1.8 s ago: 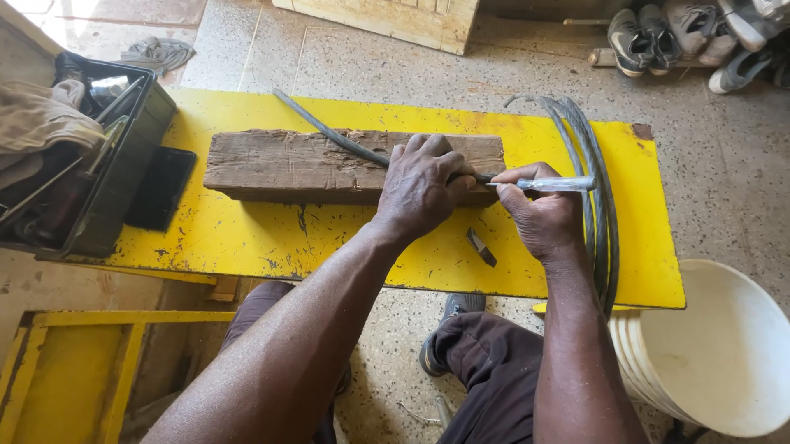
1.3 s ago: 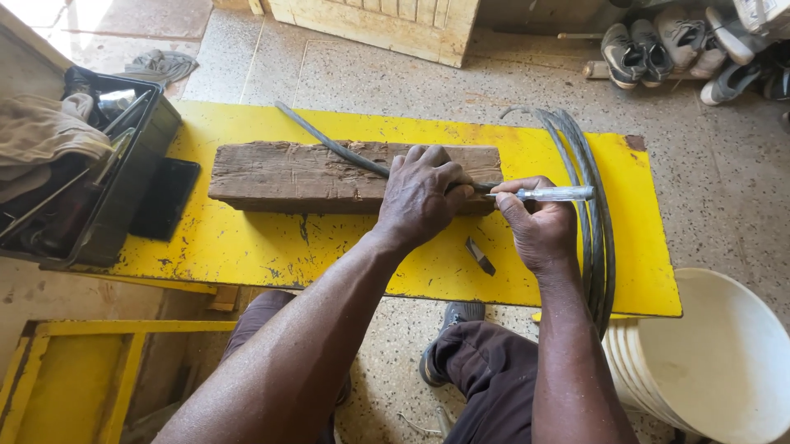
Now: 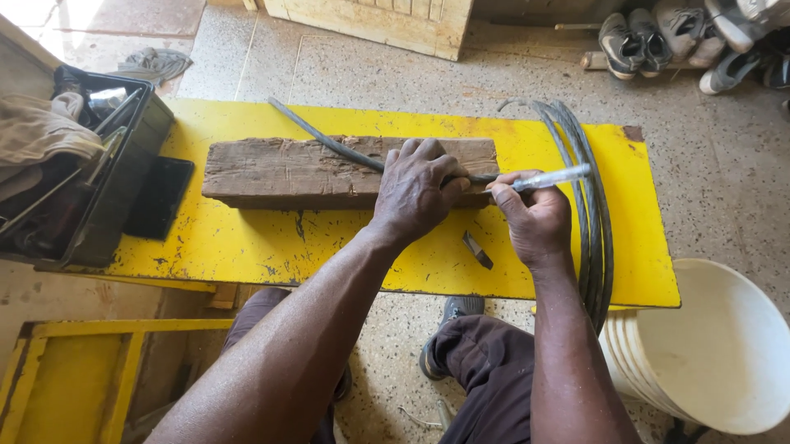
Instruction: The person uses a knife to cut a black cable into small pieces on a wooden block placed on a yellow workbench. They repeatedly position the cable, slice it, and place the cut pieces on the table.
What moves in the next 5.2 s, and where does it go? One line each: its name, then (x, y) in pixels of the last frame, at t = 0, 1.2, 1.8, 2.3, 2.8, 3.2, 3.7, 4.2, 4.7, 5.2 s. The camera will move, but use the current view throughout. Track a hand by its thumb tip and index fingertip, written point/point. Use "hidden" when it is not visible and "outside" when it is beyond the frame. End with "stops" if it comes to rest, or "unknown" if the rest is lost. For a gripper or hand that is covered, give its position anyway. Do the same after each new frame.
short black cable: (362, 159) (359, 156) (363, 157) (361, 156) (370, 157) (369, 158) (313, 215) (323, 215) (361, 169) (370, 174)
clear-handled tester screwdriver: (539, 180) (531, 169) (537, 179) (538, 177) (532, 199) (526, 204) stops
small knife blade: (478, 250) (478, 250) (478, 250) (478, 250) (478, 250) (474, 247) (487, 292) (519, 285) (527, 236) (513, 226)
left hand: (469, 186)/(458, 180) (470, 185)/(457, 179) (470, 183)/(459, 177) (469, 183)/(459, 177) (474, 181)/(466, 174) (470, 180)/(460, 175) (456, 257)/(443, 247) (444, 264)/(433, 246) (466, 209)/(460, 199) (471, 210)/(463, 203)
right hand: (500, 188)/(498, 183) (497, 186)/(494, 187) (498, 183)/(497, 179) (496, 181)/(495, 178) (513, 223)/(528, 210) (473, 254)/(476, 248) (479, 307)/(492, 310) (501, 281)/(503, 280) (522, 244)/(528, 237) (513, 234)/(520, 222)

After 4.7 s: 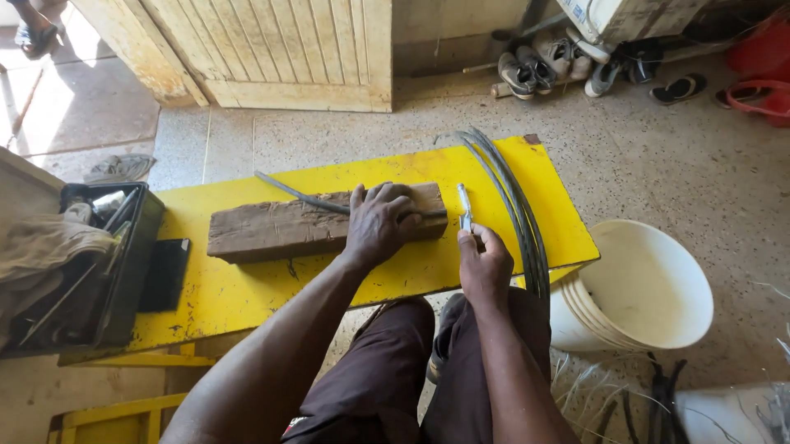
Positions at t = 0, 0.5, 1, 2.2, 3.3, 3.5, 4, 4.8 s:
small knife blade: (467, 226) (455, 222) (431, 216) (427, 215) (421, 201) stops
right hand: (464, 232)/(469, 228) (457, 227)/(460, 218) (433, 227)/(436, 219) (431, 223)/(432, 217) (429, 210)/(427, 209) (428, 224)/(428, 222) (430, 215)/(428, 214) (428, 219)/(427, 215)

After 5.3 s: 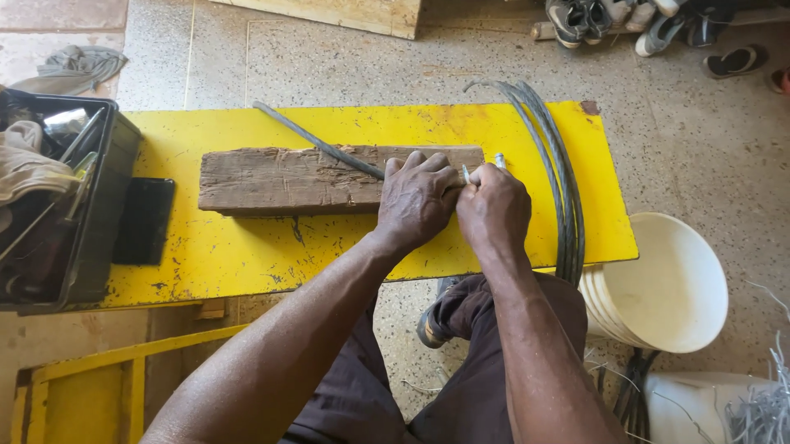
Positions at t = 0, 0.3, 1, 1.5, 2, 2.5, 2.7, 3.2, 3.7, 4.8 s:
short black cable: (360, 164) (363, 167) (362, 166) (365, 169) (368, 171) (375, 176) (377, 179) (385, 177) (388, 186) (391, 173)
small knife blade: (467, 176) (470, 185) (471, 185) (471, 181) (526, 191) (504, 204) (512, 204) (520, 206) (528, 208) (493, 199)
left hand: (463, 194)/(450, 194) (464, 196)/(450, 194) (463, 197)/(450, 194) (464, 198)/(453, 194) (466, 197)/(456, 190) (465, 210)/(460, 202) (467, 210)/(466, 205) (471, 215)/(470, 203) (472, 219)/(474, 210) (476, 206)/(477, 196)
right hand: (474, 187)/(468, 188) (472, 202)/(471, 199) (472, 198)/(470, 195) (474, 192)/(470, 193) (525, 202)/(526, 198) (487, 200)/(485, 208) (501, 198)/(481, 205) (490, 202)/(471, 223) (502, 205)/(501, 214) (492, 217)/(500, 205)

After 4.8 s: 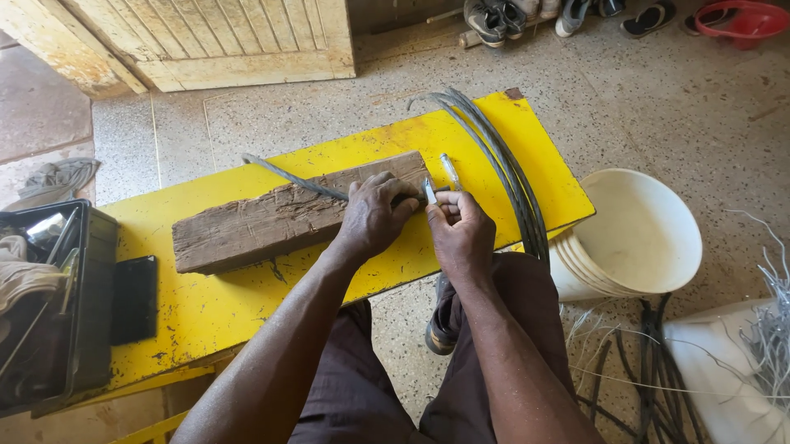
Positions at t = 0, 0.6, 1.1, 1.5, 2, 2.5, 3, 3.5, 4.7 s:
small knife blade: (430, 192) (427, 195) (422, 192) (419, 183) (418, 182) (463, 181) (444, 186) hidden (493, 183)
left hand: (418, 203)/(417, 194) (419, 202)/(413, 194) (420, 206)/(410, 198) (418, 200)/(410, 195) (416, 194)/(411, 190) (417, 192)/(414, 188) (420, 191)/(419, 186) (413, 186)/(416, 180) (415, 182)/(412, 177)
right hand: (433, 208)/(437, 196) (432, 203)/(431, 200) (428, 202)/(426, 200) (422, 195)/(420, 188) (421, 191)/(420, 189) (458, 192)/(461, 190) (426, 181)/(427, 183) (435, 191)/(435, 213) (473, 186)/(481, 188)

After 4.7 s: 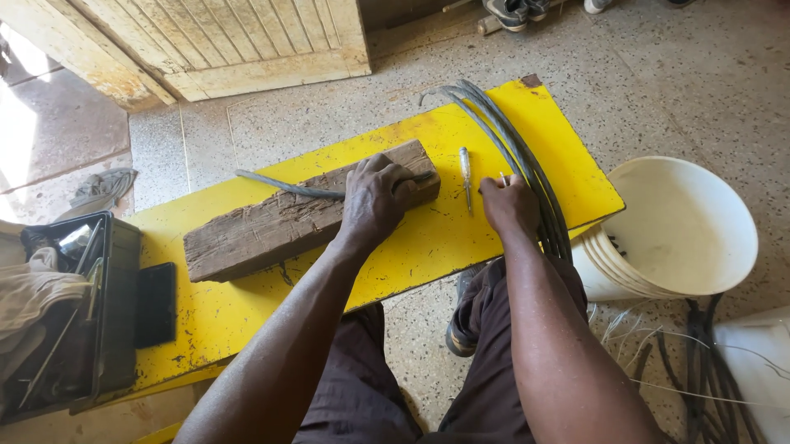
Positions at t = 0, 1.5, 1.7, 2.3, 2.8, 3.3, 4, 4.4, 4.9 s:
short black cable: (332, 195) (315, 200) (306, 214) (308, 215) (310, 214) (302, 212) stops
small knife blade: (504, 180) (453, 191) (453, 202) (452, 233) (434, 223) (409, 212) (405, 215) stops
left hand: (414, 184)/(413, 178) (403, 202)/(397, 196) (397, 221)/(392, 214) stops
right hand: (480, 185)/(492, 185) (429, 193)/(435, 199) (435, 204)/(434, 213) (447, 244)/(445, 236) (439, 234)/(441, 217) (410, 222)/(416, 211) (407, 224)/(410, 212) (406, 224)/(408, 214) (407, 224)/(404, 219)

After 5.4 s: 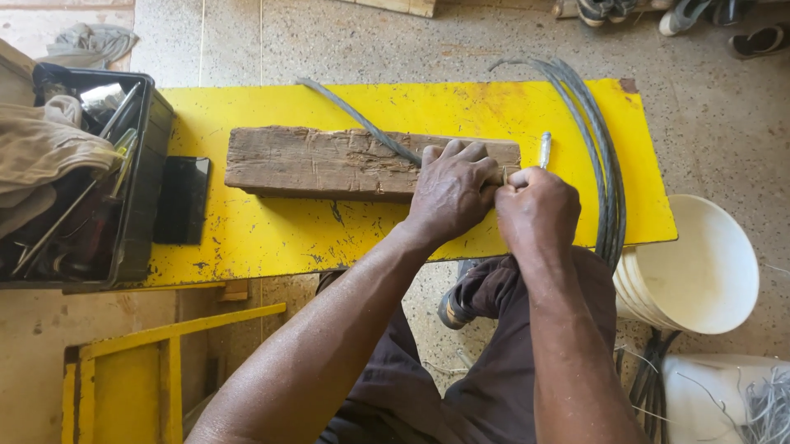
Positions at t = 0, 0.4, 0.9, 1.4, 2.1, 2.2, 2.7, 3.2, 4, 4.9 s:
small knife blade: (505, 178) (502, 169) (508, 181) (506, 174) (510, 195) (510, 194) (506, 180) (513, 185) (507, 171) (511, 181)

